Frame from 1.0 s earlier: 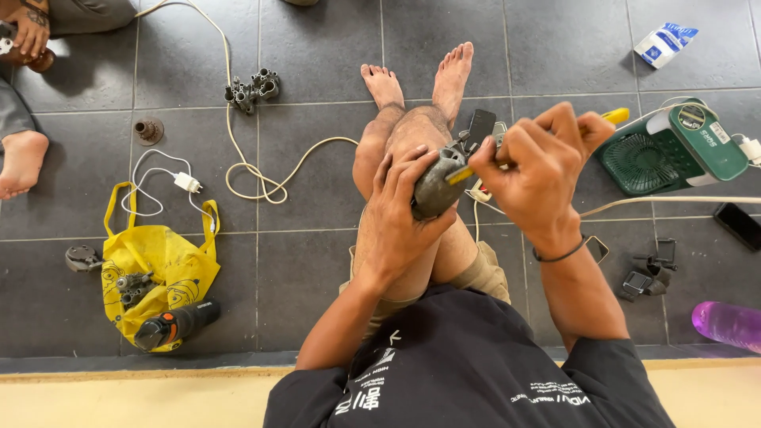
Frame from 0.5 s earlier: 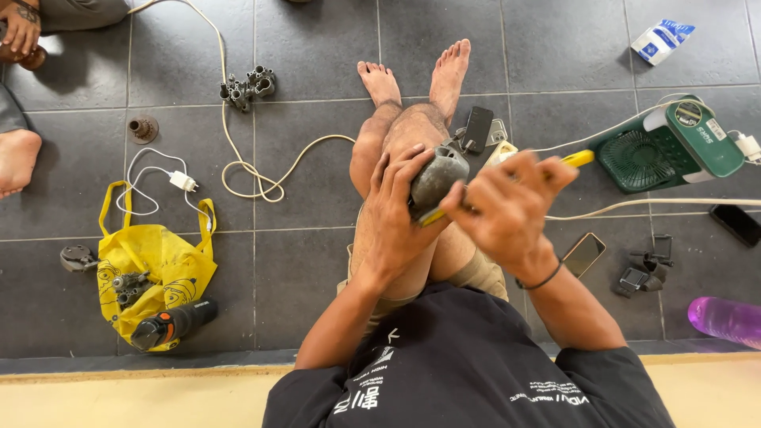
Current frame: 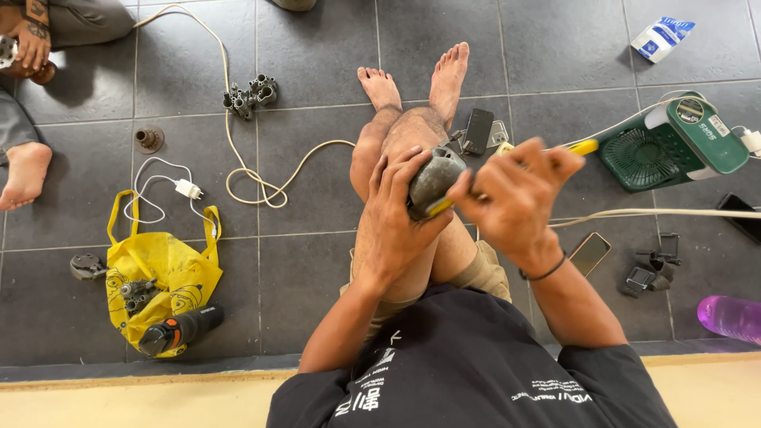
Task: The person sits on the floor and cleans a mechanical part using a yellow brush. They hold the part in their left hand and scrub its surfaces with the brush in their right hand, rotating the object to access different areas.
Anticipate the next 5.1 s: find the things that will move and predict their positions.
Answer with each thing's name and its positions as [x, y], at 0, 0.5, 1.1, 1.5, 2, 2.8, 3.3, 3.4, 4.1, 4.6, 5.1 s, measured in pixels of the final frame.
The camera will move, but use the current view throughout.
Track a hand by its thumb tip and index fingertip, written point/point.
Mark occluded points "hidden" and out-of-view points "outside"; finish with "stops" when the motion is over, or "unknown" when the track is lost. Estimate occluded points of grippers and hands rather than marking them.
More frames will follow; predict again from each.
long yellow brush: [512, 177] [520, 164] [526, 156] [526, 155] [504, 175] [491, 184] [538, 149] [531, 160] [522, 157] [510, 172] [522, 169]
right hand: [467, 163]/[485, 194] [471, 153]/[488, 186] [476, 148]/[494, 181] [478, 145]/[496, 178] [455, 165]/[475, 194] [450, 171]/[471, 199] [485, 141]/[503, 174] [479, 148]/[496, 181] [477, 146]/[497, 178] [469, 156]/[488, 184] [476, 159]/[494, 193]

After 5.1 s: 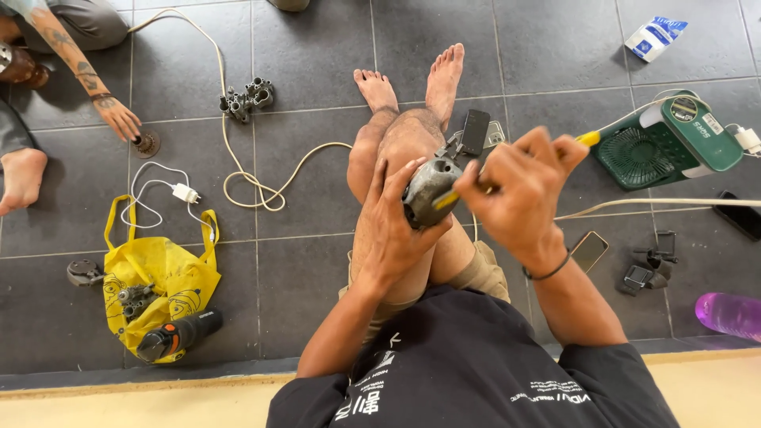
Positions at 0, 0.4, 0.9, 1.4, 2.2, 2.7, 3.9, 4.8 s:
long yellow brush: [516, 170] [497, 193] [535, 163] [500, 194] [530, 160] [492, 191] [513, 172] [499, 181]
left hand: [456, 210]/[410, 160] [458, 210]/[416, 162] [459, 213]/[411, 163] [459, 215]/[414, 168] [458, 216]/[423, 177] [453, 214]/[417, 177] [449, 207]/[401, 159] [439, 205]/[425, 170]
right hand: [470, 161]/[489, 194] [453, 180]/[472, 210] [480, 158]/[499, 189] [457, 178]/[477, 210] [470, 159]/[489, 185] [444, 178]/[461, 206] [470, 163]/[487, 197] [463, 168]/[484, 198]

